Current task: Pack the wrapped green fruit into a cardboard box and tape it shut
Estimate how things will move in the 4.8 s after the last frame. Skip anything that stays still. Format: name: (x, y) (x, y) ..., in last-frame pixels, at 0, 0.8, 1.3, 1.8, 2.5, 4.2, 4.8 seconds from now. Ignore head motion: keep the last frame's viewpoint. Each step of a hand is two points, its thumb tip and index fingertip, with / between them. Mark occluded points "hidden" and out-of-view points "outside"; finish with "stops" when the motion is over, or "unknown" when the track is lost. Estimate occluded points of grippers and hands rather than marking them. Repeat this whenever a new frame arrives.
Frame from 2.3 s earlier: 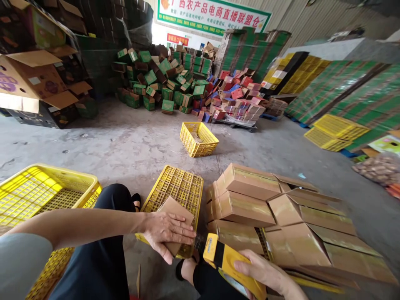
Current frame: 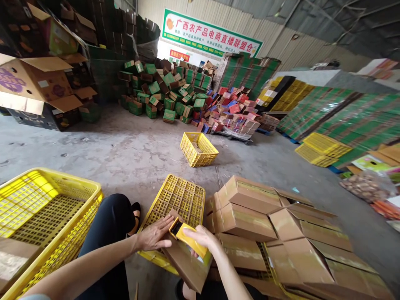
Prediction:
small brown cardboard box: (186, 254) (185, 256) (184, 255) (179, 247) (178, 244) (179, 232) (181, 233)
yellow tape dispenser: (189, 238) (201, 254) (201, 255) (199, 251) (199, 253) (202, 269) (208, 280)
left hand: (169, 245)/(176, 221) (166, 259)/(178, 226) (170, 265)/(184, 232) (167, 246)/(180, 225) (172, 250)/(184, 225) (182, 267)/(194, 238) (183, 272)/(195, 239)
right hand: (185, 229)/(188, 243) (195, 242)/(202, 258) (197, 244)/(202, 259) (196, 239)/(198, 253) (195, 240)/(198, 257) (201, 251)/(202, 272) (206, 263)/(205, 284)

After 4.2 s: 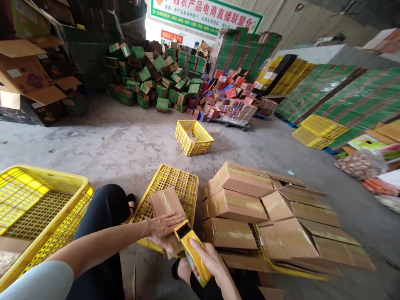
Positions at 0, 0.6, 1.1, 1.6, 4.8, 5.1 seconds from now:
yellow tape dispenser: (193, 252) (198, 261) (197, 266) (205, 284) hidden (196, 281)
left hand: (172, 251)/(185, 223) (173, 255)/(186, 224) (173, 263)/(190, 232) (173, 276)/(193, 245) (171, 271)/(190, 251) (171, 269)/(190, 249)
right hand: (191, 235)/(193, 254) (195, 246)/(195, 264) (196, 249)/(193, 270) (203, 264)/(198, 285) unknown

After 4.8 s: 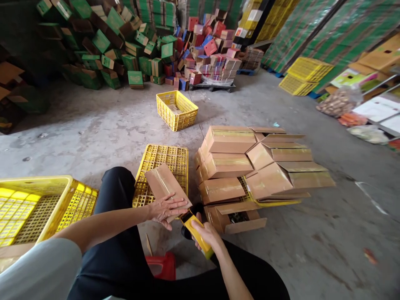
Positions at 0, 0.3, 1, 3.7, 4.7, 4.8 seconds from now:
small brown cardboard box: (168, 191) (166, 189) (162, 190) (161, 196) stops
yellow tape dispenser: hidden (195, 230) (190, 221) (173, 169) stops
left hand: (173, 228)/(187, 210) (174, 227)/(187, 208) (178, 219)/(187, 201) (139, 177)/(139, 173) (138, 183)/(135, 175) (141, 188)/(137, 176)

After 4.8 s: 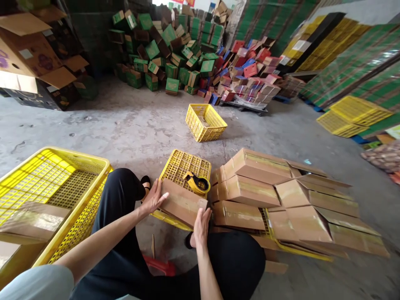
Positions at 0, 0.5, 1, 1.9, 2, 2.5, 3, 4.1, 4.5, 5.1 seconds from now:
left hand: (168, 193)/(163, 179) (175, 208)/(177, 192) (176, 211)/(173, 192) (174, 226)/(172, 203) (174, 226)/(173, 202) (170, 210)/(170, 196) (177, 211)/(177, 196) (190, 231)/(193, 211) (194, 218)/(199, 207) (190, 229)/(200, 218)
right hand: (202, 207)/(206, 206) (174, 206)/(179, 194) (184, 208)/(191, 199) (154, 197)/(157, 185) (154, 194)/(158, 183) (171, 208)/(175, 195) (179, 223)/(184, 210) (200, 206)/(201, 198) (194, 230)/(194, 219) (202, 220)/(201, 209)

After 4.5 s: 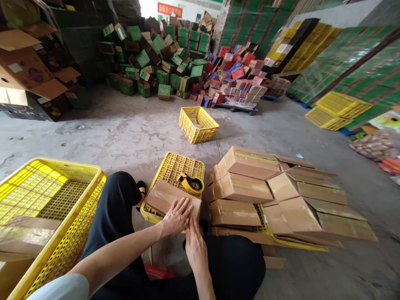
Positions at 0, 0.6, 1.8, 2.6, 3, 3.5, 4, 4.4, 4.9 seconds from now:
left hand: (188, 218)/(193, 206) (184, 229)/(193, 216) (174, 211)/(178, 199) (177, 205)/(177, 192) (172, 200)/(169, 186) (174, 210)/(177, 198) (171, 212)/(176, 202) (162, 207)/(163, 194) (173, 207)/(176, 198)
right hand: (187, 230)/(188, 219) (196, 219)/(194, 208) (177, 213)/(182, 203) (178, 206)/(179, 195) (185, 209)/(192, 199) (177, 226)/(180, 211) (171, 225)/(175, 210) (182, 227)/(190, 213) (175, 210)/(176, 199)

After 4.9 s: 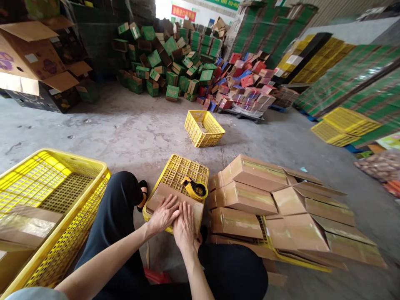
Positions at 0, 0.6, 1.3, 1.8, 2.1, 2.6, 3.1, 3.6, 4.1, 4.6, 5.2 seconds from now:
left hand: (177, 212)/(180, 203) (173, 202)/(171, 190) (173, 209)/(169, 193) (183, 237)/(185, 214) (181, 242)/(186, 219) (162, 221)/(160, 202) (164, 229)/(163, 208) (166, 212)/(162, 196) (167, 202)/(167, 190) (178, 213)/(176, 198) (171, 216)/(168, 201)
right hand: (178, 215)/(180, 204) (182, 213)/(191, 204) (185, 235)/(191, 226) (194, 227)/(199, 219) (189, 235)/(194, 222) (188, 233)/(195, 220) (169, 224)/(165, 207) (180, 215)/(184, 206) (174, 208)/(176, 198) (182, 214)/(187, 204) (175, 228)/(182, 217)

